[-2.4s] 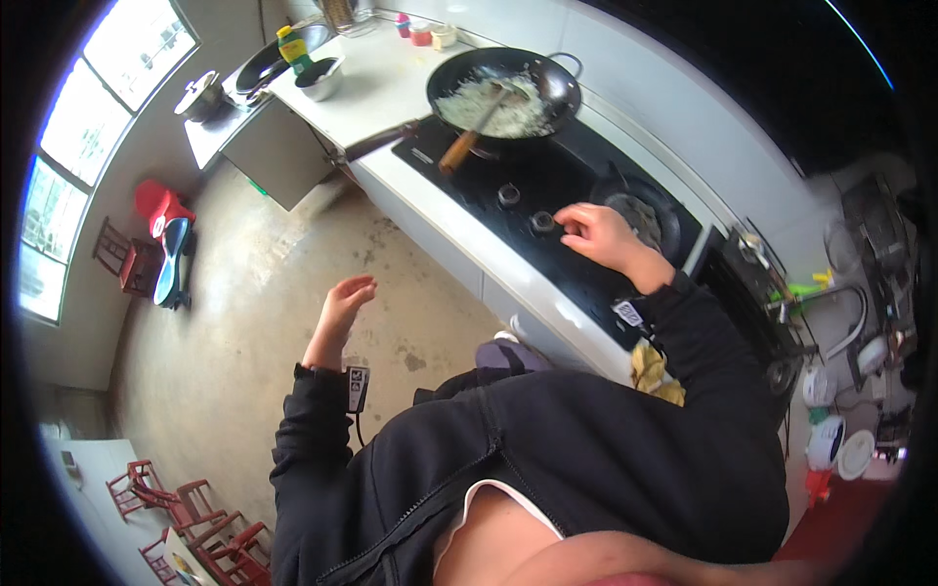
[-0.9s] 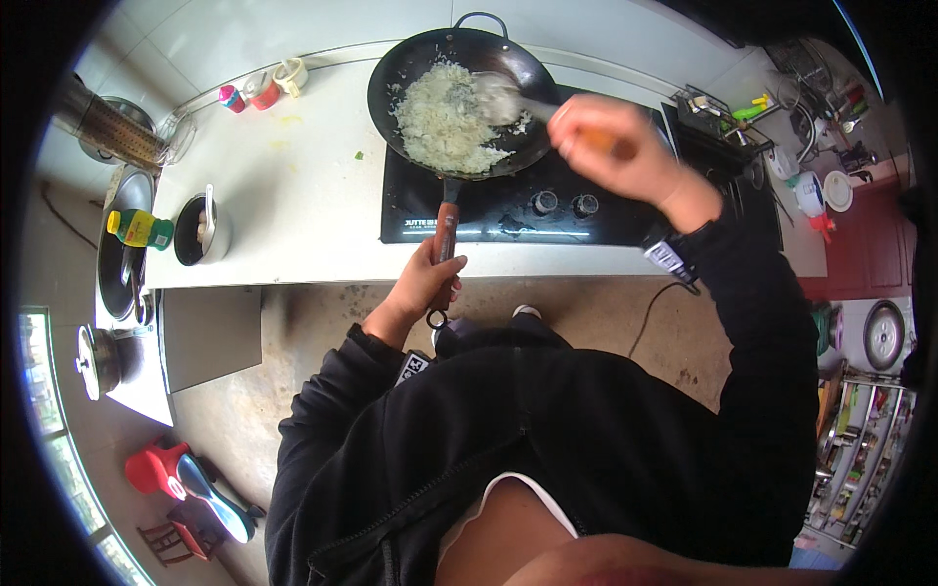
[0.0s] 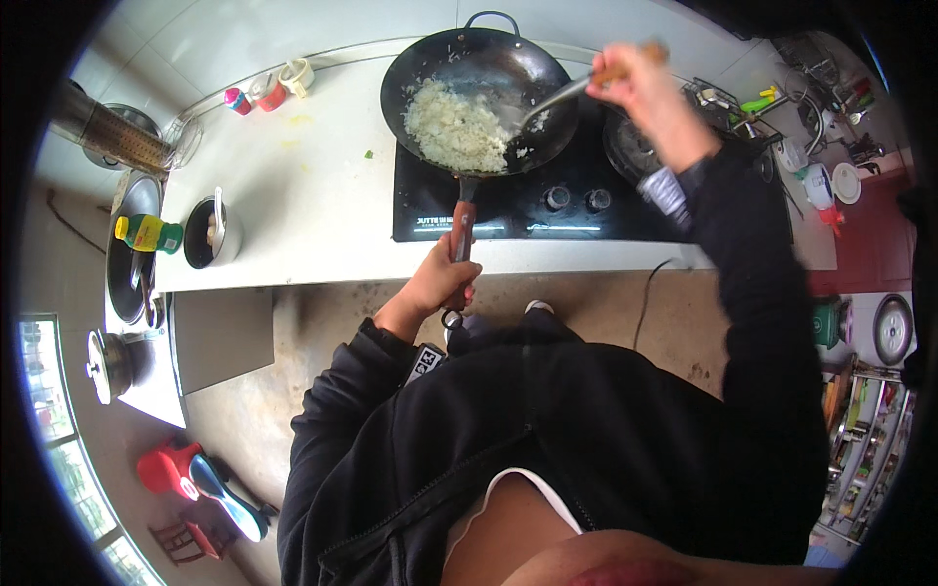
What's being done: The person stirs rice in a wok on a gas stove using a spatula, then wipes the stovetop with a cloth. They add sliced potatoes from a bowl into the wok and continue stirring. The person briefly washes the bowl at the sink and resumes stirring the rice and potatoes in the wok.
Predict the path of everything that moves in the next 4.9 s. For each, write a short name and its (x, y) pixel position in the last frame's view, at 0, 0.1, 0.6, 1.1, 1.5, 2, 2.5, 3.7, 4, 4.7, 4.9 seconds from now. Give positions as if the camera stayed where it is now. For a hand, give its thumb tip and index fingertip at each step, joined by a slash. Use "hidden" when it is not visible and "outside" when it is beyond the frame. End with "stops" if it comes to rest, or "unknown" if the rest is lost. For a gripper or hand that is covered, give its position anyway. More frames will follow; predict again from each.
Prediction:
metal spatula with wooden handle: (575, 89) (560, 110) (576, 87) (516, 132) (562, 91) (583, 79) (566, 85) (588, 92) (554, 100) (523, 131) (594, 89)
right hand: (608, 46)/(603, 57) (599, 95)/(594, 99) (589, 19)/(596, 32) (525, 170)/(533, 163) (592, 56)/(588, 66) (561, 25)/(566, 42) (573, 54)/(575, 67) (625, 28)/(627, 40) (641, 84)/(635, 91) (530, 176)/(548, 171) (600, 79)/(606, 87)

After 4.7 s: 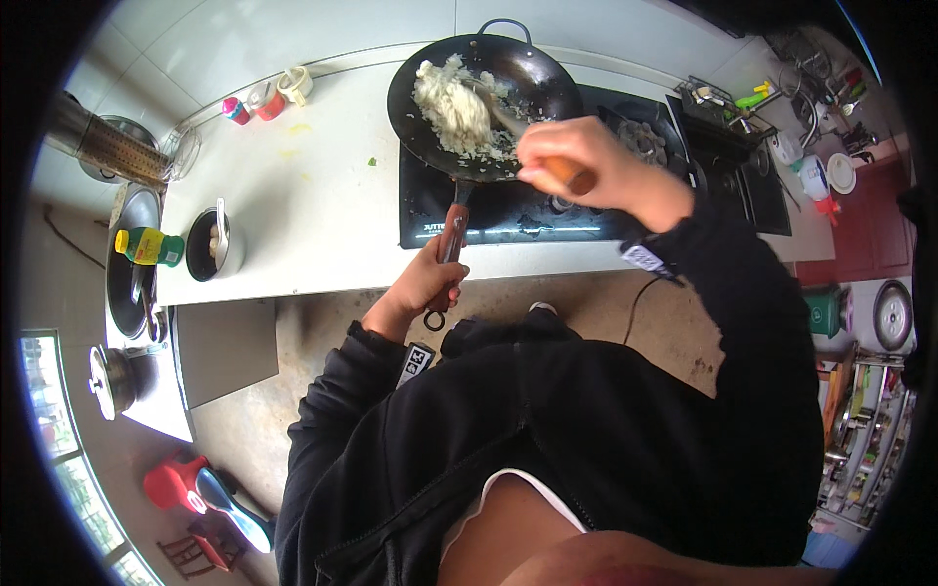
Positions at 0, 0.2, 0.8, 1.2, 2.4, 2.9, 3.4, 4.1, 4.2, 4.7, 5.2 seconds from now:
metal spatula with wooden handle: (519, 130) (587, 87) (535, 105) (545, 138) (570, 155) (542, 151) (529, 145) (578, 76) (574, 85) (537, 91) (534, 122)
left hand: (468, 271)/(465, 246) (468, 270)/(464, 248) (467, 269)/(461, 248) (469, 269)/(461, 246) (474, 273)/(472, 247) (474, 274)/(470, 250) (469, 273)/(465, 250) (470, 255)/(460, 236) (473, 266)/(461, 233) (469, 265)/(461, 230) (465, 266)/(456, 215)
right hand: (527, 175)/(545, 169) (592, 76)/(599, 84) (557, 162)/(564, 152) (580, 152)/(577, 155) (612, 149)/(603, 156) (588, 165)/(581, 169) (584, 146)/(575, 157) outside/(604, 14) (580, 19)/(585, 35) (534, 107)/(546, 104) (560, 105)/(557, 118)

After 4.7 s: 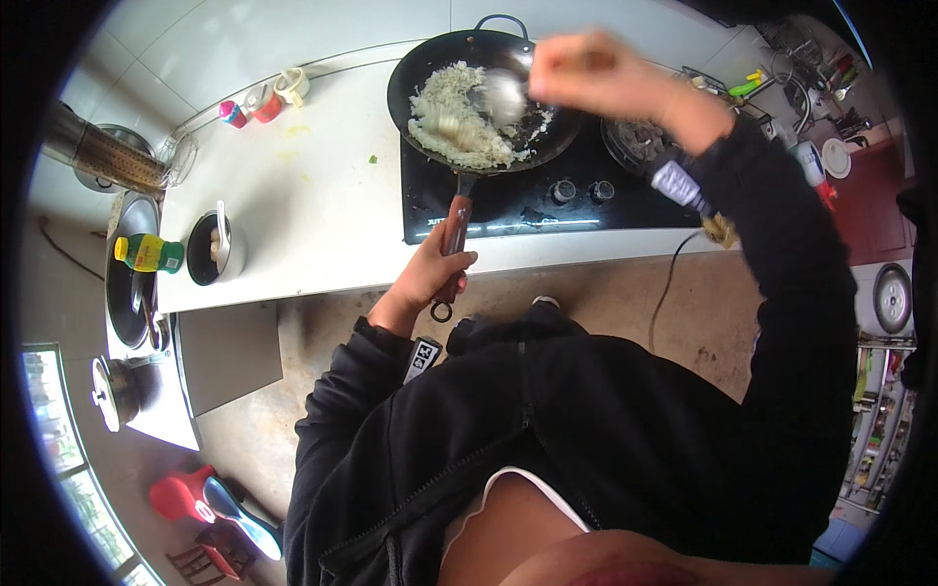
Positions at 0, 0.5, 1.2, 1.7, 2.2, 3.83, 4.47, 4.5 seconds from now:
metal spatula with wooden handle: (539, 81) (535, 112) (569, 78) (596, 92) (518, 119) (514, 108) (559, 125) (553, 122)
right hand: (537, 96)/(548, 93) (561, 95)/(558, 108) outside/(595, 15) (654, 28)/(649, 44) (525, 165)/(548, 156) (532, 166)/(545, 154) (577, 134)/(577, 139) (580, 133)/(580, 138)

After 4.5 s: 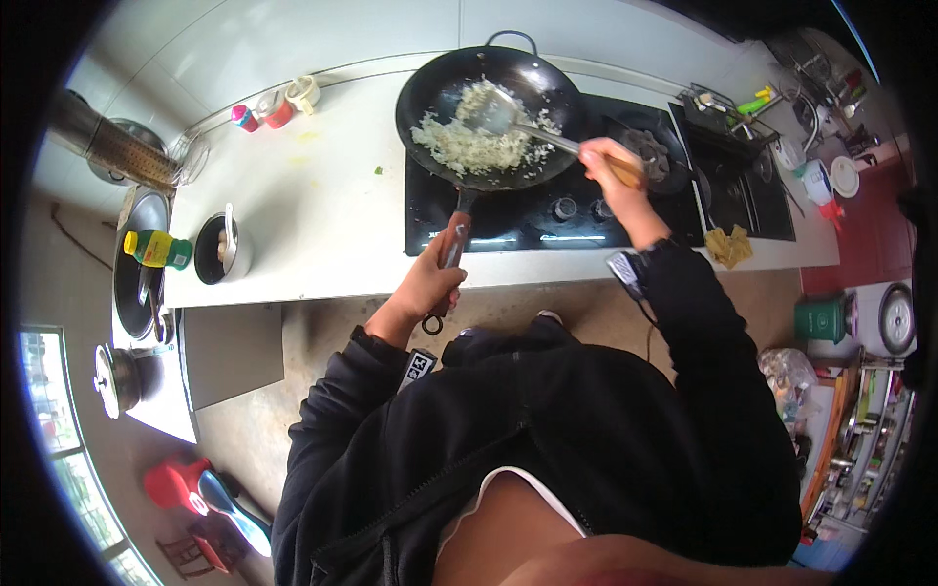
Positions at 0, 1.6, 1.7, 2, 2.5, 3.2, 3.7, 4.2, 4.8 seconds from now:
metal spatula with wooden handle: (557, 141) (546, 135) (545, 127) (537, 177) (541, 174) (578, 134) (543, 116) (589, 84) (558, 83)
right hand: (583, 152)/(583, 158) (569, 139)/(568, 146) (585, 120)/(582, 127) (577, 184)/(571, 187) (586, 176)/(578, 185) (603, 102)/(602, 119) (564, 99)/(565, 107) (565, 50)/(583, 60) (544, 66)/(557, 70)

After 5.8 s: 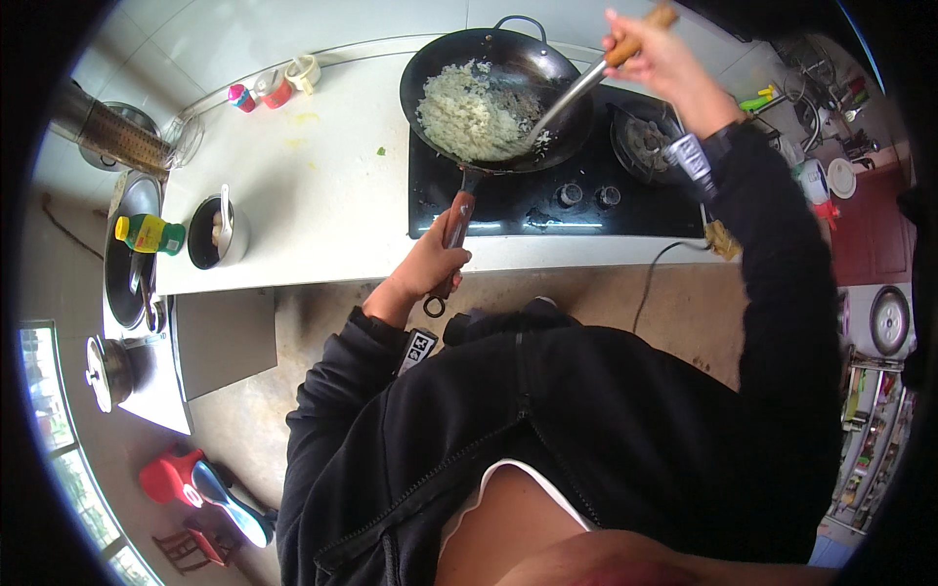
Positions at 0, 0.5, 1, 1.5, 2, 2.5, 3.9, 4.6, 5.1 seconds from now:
metal spatula with wooden handle: (580, 88) (608, 103) (602, 90) (519, 118) (571, 74) (561, 112) (519, 151) (541, 162) (578, 137)
right hand: (604, 20)/(603, 34) (660, 54)/(657, 69) (672, 51)/(666, 58) (524, 162)/(539, 160) (573, 63)/(580, 73) (573, 149)/(588, 141) (547, 234)/(555, 225) (566, 244)/(576, 234) (588, 207)/(599, 201)

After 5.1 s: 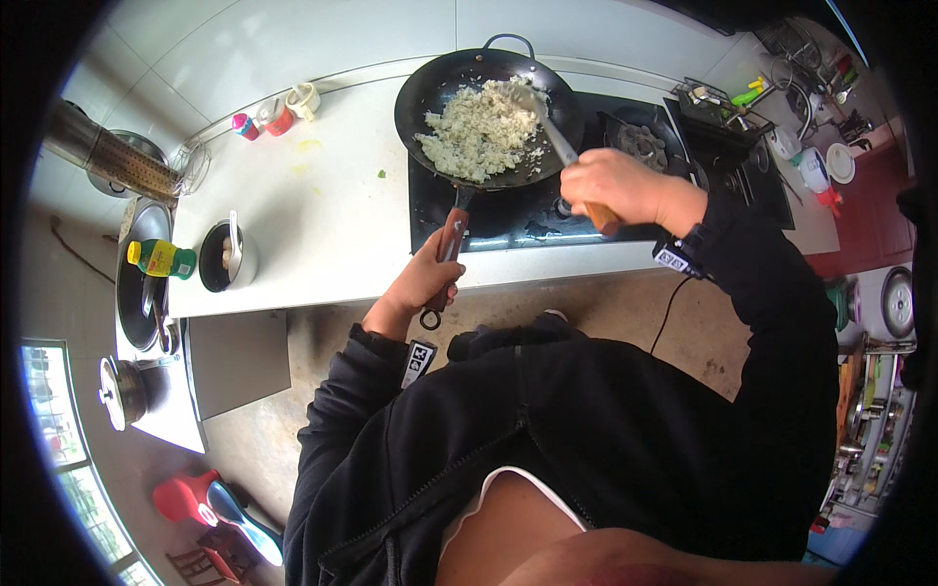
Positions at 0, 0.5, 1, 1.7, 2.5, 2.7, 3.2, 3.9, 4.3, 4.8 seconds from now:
metal spatula with wooden handle: (561, 146) (547, 126) (519, 119) (523, 181) (551, 108) (551, 114) (540, 104) (556, 122) (552, 156) (552, 156)
left hand: (462, 270)/(461, 222) (464, 270)/(460, 224) (464, 270)/(460, 228) (463, 270)/(460, 224) (462, 271)/(458, 222) (461, 271)/(458, 224) (462, 269)/(458, 223) (461, 268)/(458, 227) (454, 264)/(449, 234) (387, 253)/(372, 224)
right hand: (577, 214)/(587, 206) (550, 189)/(562, 177) (528, 179)/(537, 170) (553, 243)/(560, 235) (578, 84)/(577, 100) (570, 93)/(572, 107) (571, 72)/(571, 90) (578, 90)/(578, 110) (571, 203)/(576, 182) (554, 219)/(560, 195)

